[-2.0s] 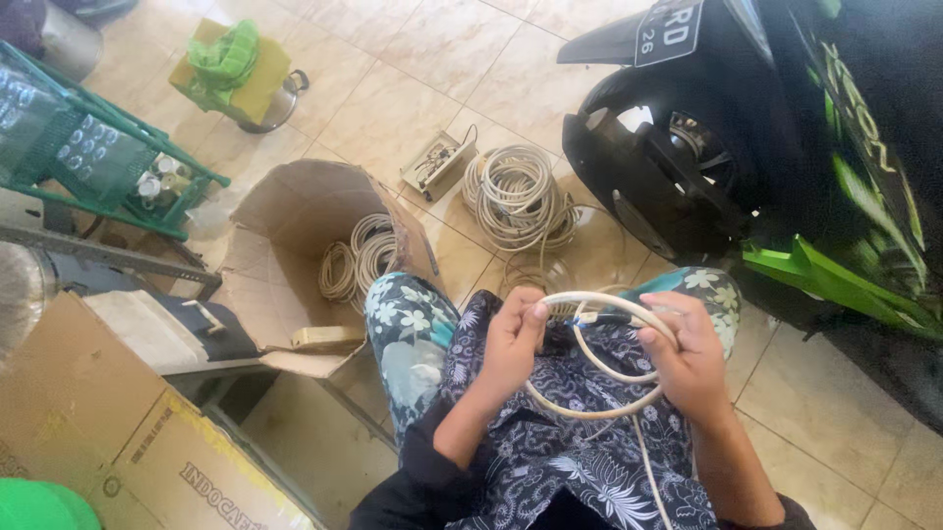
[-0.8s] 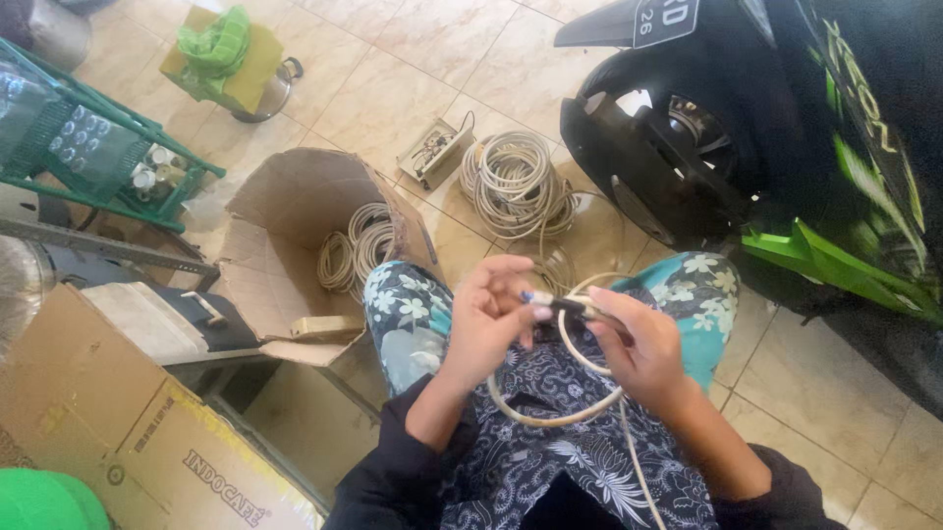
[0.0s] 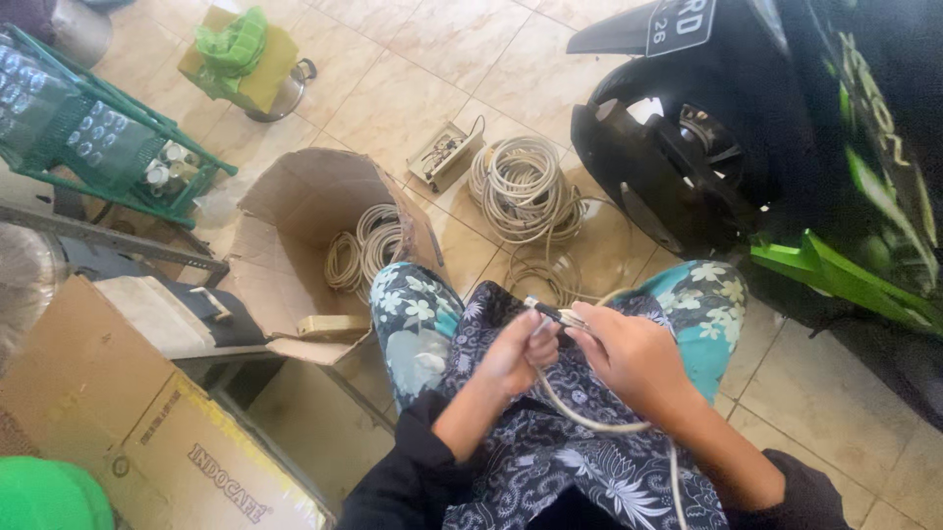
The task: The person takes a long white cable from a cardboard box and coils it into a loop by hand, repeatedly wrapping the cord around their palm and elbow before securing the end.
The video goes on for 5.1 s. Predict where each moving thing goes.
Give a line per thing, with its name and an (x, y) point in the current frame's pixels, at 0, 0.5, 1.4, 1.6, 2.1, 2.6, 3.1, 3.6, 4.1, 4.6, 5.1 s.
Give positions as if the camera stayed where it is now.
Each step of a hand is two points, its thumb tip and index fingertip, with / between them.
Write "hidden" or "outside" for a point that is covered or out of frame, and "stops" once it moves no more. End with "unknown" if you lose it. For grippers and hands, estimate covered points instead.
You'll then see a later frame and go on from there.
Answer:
long white cable with blue connector: (582, 358) (544, 255) (566, 246) (566, 259) (548, 333) (518, 316) (531, 317) (533, 320) (529, 314) (533, 296) (559, 311)
left hand: (539, 316)/(539, 333) (437, 241)/(461, 250) (471, 273)/(464, 252) (515, 294)/(480, 246) (558, 338)/(580, 298) (495, 287)/(477, 251) (485, 282)/(464, 244) (489, 280)/(483, 255) (483, 275)/(473, 255) (488, 272)/(474, 264) (543, 321)/(526, 249)
right hand: (574, 334)/(579, 306) (594, 283)/(583, 288) (656, 265)/(605, 288) (614, 281)/(591, 301) (563, 333)/(551, 324) (560, 361)/(548, 328) (622, 350)/(576, 359) (633, 401)/(570, 334) (604, 400)/(565, 325) (615, 316)/(591, 297) (595, 319)/(575, 305)

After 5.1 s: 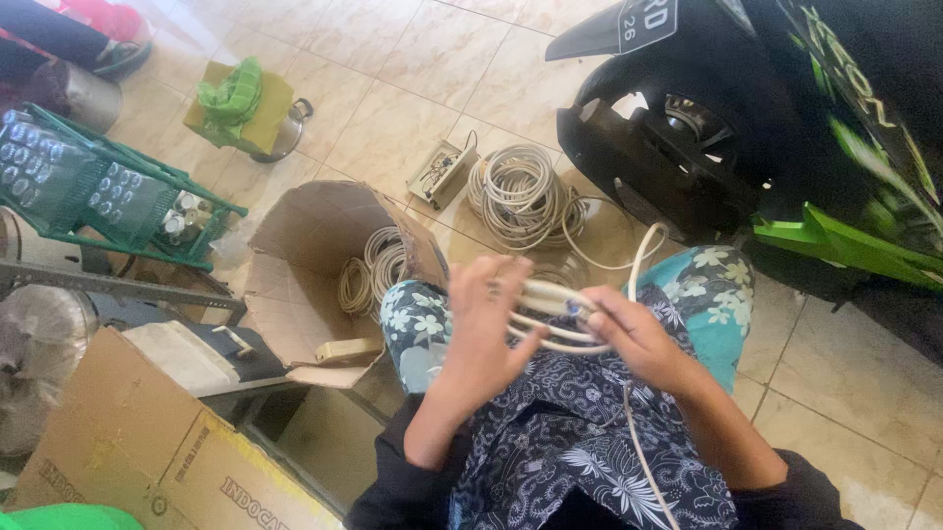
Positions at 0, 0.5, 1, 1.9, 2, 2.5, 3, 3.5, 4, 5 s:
long white cable with blue connector: (557, 314) (558, 359) (516, 345) (543, 323) (540, 316) (531, 306) (518, 324) (517, 337) (542, 316) (556, 297)
left hand: (539, 325)/(510, 257) (588, 381)/(559, 349) (568, 374)/(534, 355) (528, 317)/(512, 317) (513, 304)/(505, 305) (519, 336)/(517, 289) (556, 369)/(555, 307) (566, 367)/(555, 305) (533, 346)/(519, 326) (511, 325)/(502, 309)
right hand: (593, 316)/(572, 305) (569, 353)/(565, 342) (582, 334)/(581, 330) (578, 348)/(577, 352) (579, 340)/(576, 344) (543, 330)/(546, 322) (550, 355)/(544, 335) (554, 358)/(548, 333) (576, 343)/(570, 295) (591, 302)/(593, 304)

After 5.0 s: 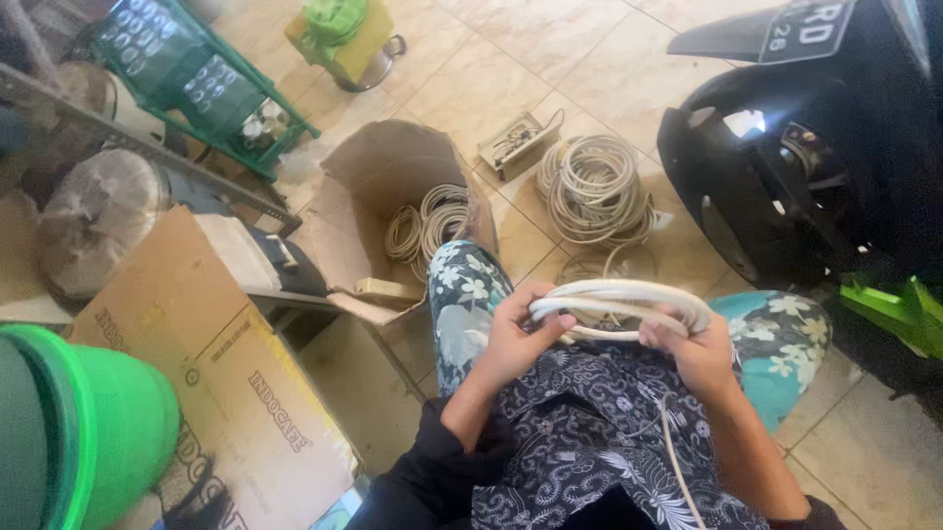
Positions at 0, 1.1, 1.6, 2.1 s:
long white cable with blue connector: (619, 308) (601, 347) (580, 302) (597, 310)
left hand: (568, 320)/(563, 301) (600, 380)/(576, 363) (539, 311)/(547, 321) (576, 351)/(567, 297)
right hand: (649, 324)/(650, 326) (620, 345)/(619, 323) (612, 308)/(613, 288) (633, 303)/(636, 296)

